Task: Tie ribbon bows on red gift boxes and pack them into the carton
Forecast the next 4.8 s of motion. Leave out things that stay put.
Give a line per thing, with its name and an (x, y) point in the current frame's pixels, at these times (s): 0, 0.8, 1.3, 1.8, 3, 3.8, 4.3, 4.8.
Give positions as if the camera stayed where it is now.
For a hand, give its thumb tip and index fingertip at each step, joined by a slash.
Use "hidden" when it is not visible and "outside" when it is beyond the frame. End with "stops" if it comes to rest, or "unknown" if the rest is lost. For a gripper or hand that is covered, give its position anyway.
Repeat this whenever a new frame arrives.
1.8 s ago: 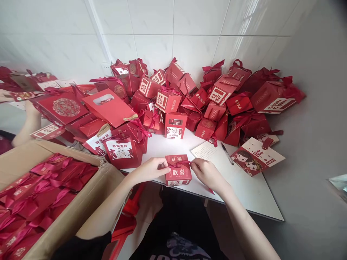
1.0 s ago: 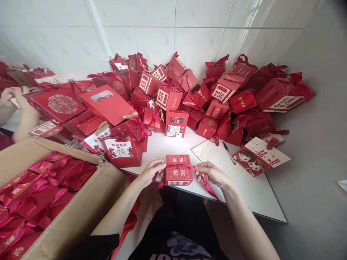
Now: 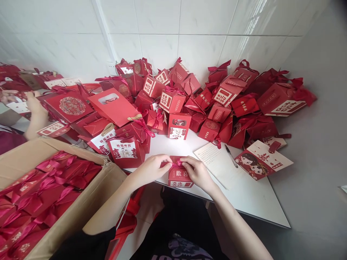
left hand: (172, 164)/(173, 166) (182, 158)/(184, 163) (177, 164)/(177, 167) (179, 164)/(181, 165) (174, 157)/(179, 167) (172, 156)/(176, 168) (172, 166)/(173, 169) (175, 170)/(175, 175)
right hand: (182, 163)/(177, 163) (179, 164)/(181, 162) (182, 162)/(185, 163) (184, 163)/(184, 164) (182, 165)/(179, 162) (188, 165)/(183, 166) (195, 170)/(193, 171) (187, 166)/(192, 177)

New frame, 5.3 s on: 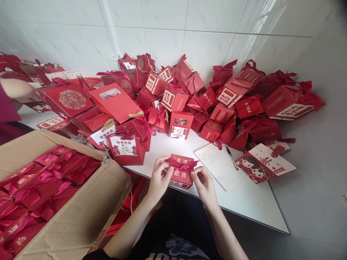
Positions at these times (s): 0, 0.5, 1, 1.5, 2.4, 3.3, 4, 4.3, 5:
left hand: (172, 167)/(172, 172) (170, 165)/(169, 172) (174, 167)/(171, 168) (175, 168)/(181, 168) (179, 167)/(180, 169) (180, 166)/(182, 168) (180, 167)/(190, 169) (180, 168)/(192, 167) (179, 167)/(190, 160)
right hand: (192, 171)/(194, 178) (196, 170)/(196, 175) (174, 154)/(175, 156) (172, 150)/(174, 155) (189, 172)/(195, 187) (193, 174)/(198, 184) (190, 174)/(191, 173) (192, 174)/(191, 172) (188, 174)/(188, 176)

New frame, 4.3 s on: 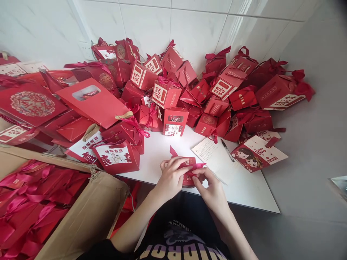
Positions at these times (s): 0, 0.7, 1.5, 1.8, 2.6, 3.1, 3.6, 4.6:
red gift box with ribbon: (185, 171) (186, 172) (187, 171) (187, 171) (184, 170) (185, 170) (184, 170) (177, 178)
left hand: (180, 171)/(193, 168) (179, 170)/(190, 161) (178, 169)/(189, 160) (178, 169)/(189, 159) (175, 170)/(167, 181) (175, 169)/(168, 177) (173, 169)/(166, 176) (164, 158)/(166, 160)
right hand: (194, 176)/(192, 174) (190, 177)/(189, 178) (188, 175)/(192, 179) (191, 171)/(199, 176) (195, 171)/(202, 185) (198, 165)/(203, 175) (199, 165)/(202, 174) (170, 213)/(168, 225)

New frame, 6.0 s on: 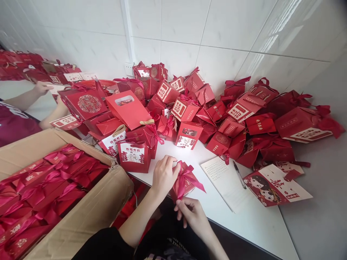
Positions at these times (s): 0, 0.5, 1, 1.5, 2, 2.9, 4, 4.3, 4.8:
red gift box with ribbon: (182, 181) (180, 184) (181, 187) (181, 187) (182, 187) (184, 187) (183, 186) (183, 186) (173, 160)
left hand: (177, 163)/(177, 165) (168, 175)/(169, 174) (169, 177)/(167, 179) (176, 169)/(168, 179) (171, 176)/(169, 182) (175, 175)/(169, 183) (172, 175)/(169, 181) (174, 173)/(172, 177) (176, 180)/(180, 184)
right hand: (176, 199)/(173, 212) (165, 204)/(160, 216) (173, 214)/(169, 223) (209, 181)/(207, 197) (195, 178)/(198, 190) (196, 178)/(199, 190) (198, 183)/(198, 192) (187, 206)/(196, 169) (172, 178)/(193, 146)

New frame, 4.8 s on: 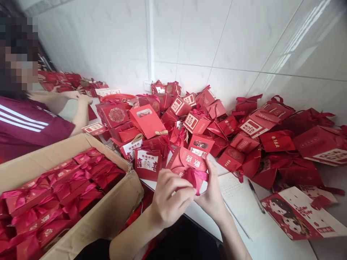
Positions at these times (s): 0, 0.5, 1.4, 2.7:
red gift box with ribbon: (187, 169) (175, 162) (181, 169) (129, 185)
left hand: (190, 187)/(194, 191) (179, 193)/(188, 197) (192, 217)/(202, 219) (107, 175)/(126, 175)
right hand: (185, 187)/(207, 157) (176, 178)/(203, 142) (181, 184)/(216, 146) (164, 157)/(151, 151)

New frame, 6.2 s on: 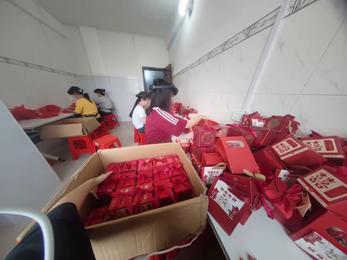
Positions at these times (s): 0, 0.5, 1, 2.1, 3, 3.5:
red gift box with ribbon: hidden hidden (164, 171) outside outside outside

